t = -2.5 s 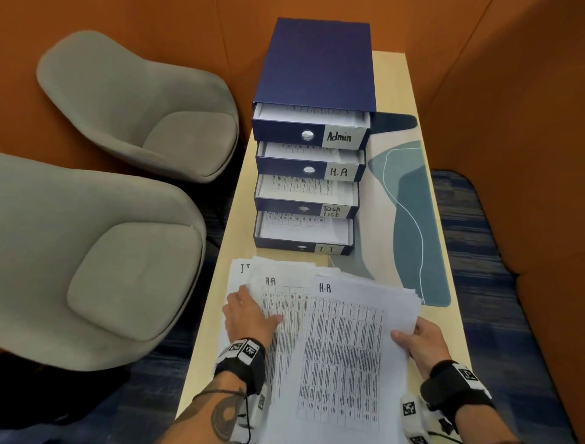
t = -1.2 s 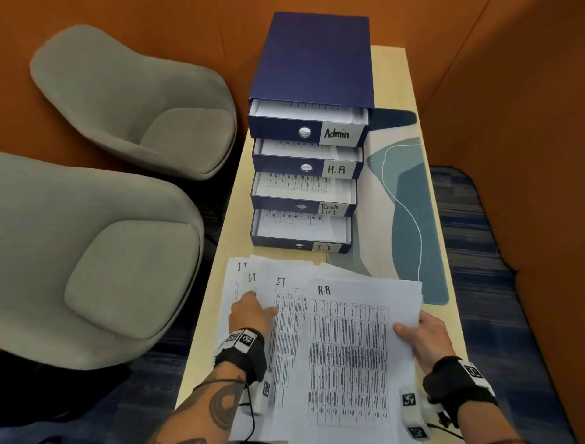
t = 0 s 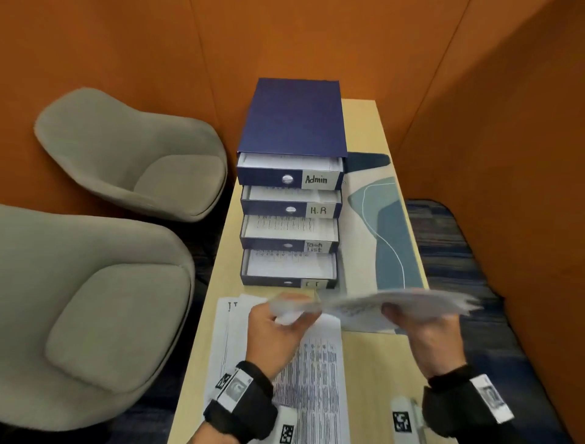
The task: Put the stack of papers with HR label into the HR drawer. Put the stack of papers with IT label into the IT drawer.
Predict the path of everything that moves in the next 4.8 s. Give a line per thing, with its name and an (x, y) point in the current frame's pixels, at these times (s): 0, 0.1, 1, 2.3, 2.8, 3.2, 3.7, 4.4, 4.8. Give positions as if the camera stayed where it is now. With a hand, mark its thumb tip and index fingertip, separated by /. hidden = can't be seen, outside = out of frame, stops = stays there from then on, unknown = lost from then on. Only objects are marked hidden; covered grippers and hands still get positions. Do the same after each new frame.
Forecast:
stack of papers labeled HR: (370, 308) (342, 324) (308, 270) (292, 204) (286, 194) stops
stack of papers labeled IT: (297, 375) (297, 375) (297, 375) (297, 375) (297, 375) (297, 375) (288, 370) (314, 387) (312, 388)
left hand: (316, 315)/(312, 305) (309, 326)/(302, 311) (276, 271)/(271, 291) (260, 208)/(258, 218) (258, 205)/(257, 202) (272, 336)/(243, 321) (266, 346)/(260, 345) (261, 356)/(247, 331) (243, 353)/(242, 338)
right hand: (385, 311)/(389, 293) (368, 326)/(371, 313) (347, 264)/(343, 248) (327, 214)/(331, 206) (304, 241)/(303, 206) (303, 226)/(300, 201) (334, 357)/(346, 339) (365, 365)/(360, 355) (364, 367)/(358, 355)

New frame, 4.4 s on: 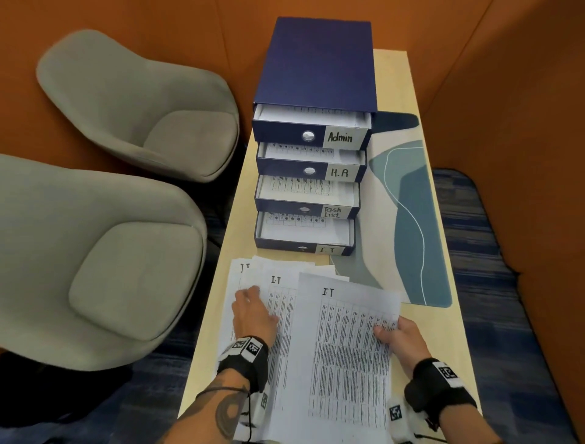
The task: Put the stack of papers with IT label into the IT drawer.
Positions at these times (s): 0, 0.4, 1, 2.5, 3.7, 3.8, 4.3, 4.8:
stack of papers labeled IT: (334, 355) (332, 352) (335, 358) (345, 353) (333, 356) (331, 355) (332, 356) (353, 361)
left hand: (273, 318)/(259, 294) (256, 314)/(255, 300) (305, 317)/(306, 302) (290, 306)/(291, 308) (266, 306)/(263, 307) (254, 307)/(249, 304) (291, 311)/(293, 308) (276, 316)/(247, 295)
right hand: (377, 333)/(372, 322) (376, 334)/(370, 322) (375, 328)/(366, 313) (390, 320)/(386, 309) (365, 322)/(365, 305) (366, 323)/(367, 306) (388, 332)/(378, 310) (404, 339)/(404, 317)

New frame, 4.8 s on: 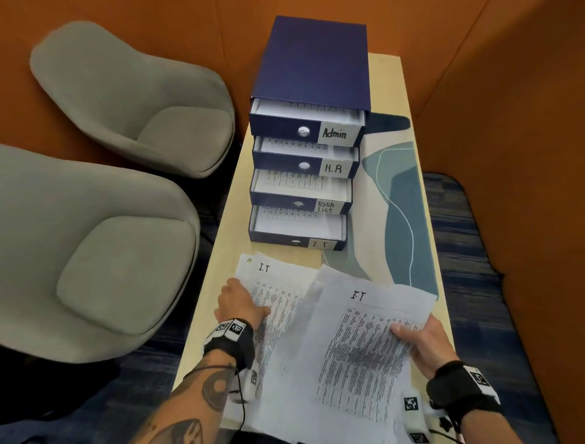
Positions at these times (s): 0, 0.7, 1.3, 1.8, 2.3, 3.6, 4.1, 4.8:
stack of papers labeled IT: (343, 352) (329, 353) (337, 353) (335, 342) (362, 309) (364, 272) (363, 268) (361, 279)
left hand: (268, 308)/(240, 287) (286, 301)/(283, 300) (292, 291)/(278, 308) (298, 300)/(286, 301) (347, 279)/(338, 281) (292, 284)/(280, 269) (284, 274)/(275, 252) (303, 278)/(293, 265)
right hand: (392, 329)/(392, 309) (366, 323)/(366, 305) (374, 326)/(376, 308) (364, 308)/(366, 300) (403, 277)/(405, 260) (423, 306)/(433, 285) (440, 302)/(454, 274) (413, 298)/(419, 289)

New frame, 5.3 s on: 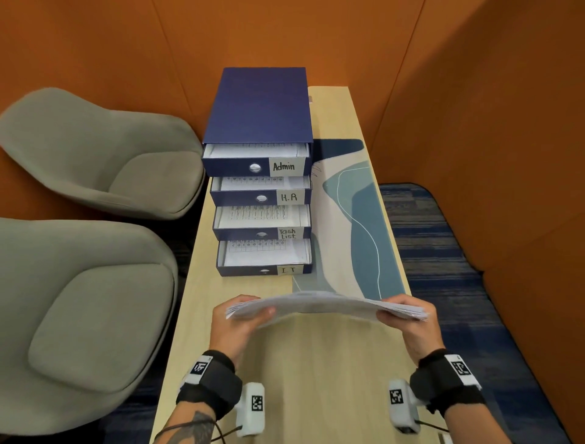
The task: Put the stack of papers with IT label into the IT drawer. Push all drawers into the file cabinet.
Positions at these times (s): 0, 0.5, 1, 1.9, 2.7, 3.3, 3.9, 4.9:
stack of papers labeled IT: (324, 305) (321, 308) (318, 322) (271, 282) (260, 246) stops
blue drawer labeled Task List: (261, 224) (261, 224) (261, 224) (261, 224) (261, 224) (261, 224) (261, 224) (263, 209)
blue drawer labeled I.T: (264, 259) (264, 259) (264, 259) (264, 259) (256, 257) (260, 241) stops
left hand: (273, 315)/(263, 306) (278, 323)/(266, 307) (290, 310)/(281, 274) (233, 316)/(236, 318) (221, 261)/(217, 254) (221, 118)/(221, 123) (224, 149)/(221, 126) (235, 146)/(236, 132)
right hand: (376, 317)/(380, 310) (366, 326)/(366, 313) (350, 284)/(353, 281) (304, 284)/(305, 282) (291, 252)/(296, 253) (292, 166)/(297, 154) (298, 148)/(296, 131) (293, 248)/(299, 243)

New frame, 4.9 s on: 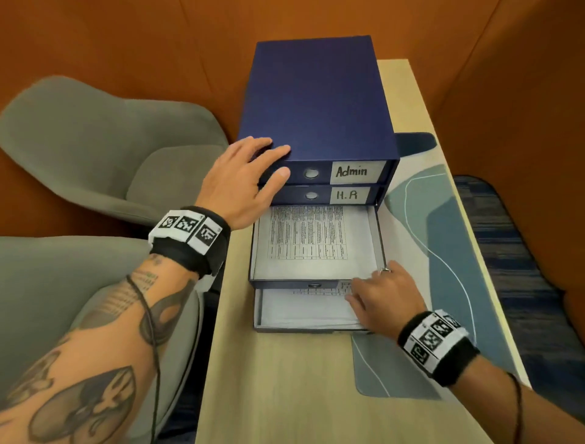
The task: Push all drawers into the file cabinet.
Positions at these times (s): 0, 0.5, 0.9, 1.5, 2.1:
blue drawer labeled Task List: (316, 252) (315, 232) (324, 241) (321, 221) (322, 220)
blue drawer labeled I.T: (309, 315) (309, 315) (309, 315) (309, 315) (332, 290)
left hand: (282, 168)/(282, 144) (283, 169)/(283, 144) (294, 171)/(290, 158) (301, 177)/(310, 151) (311, 152)/(308, 127)
right hand: (357, 306)/(369, 304) (337, 256)/(342, 251) (341, 252)/(341, 247) (316, 260)/(315, 224) (350, 395)/(337, 356)

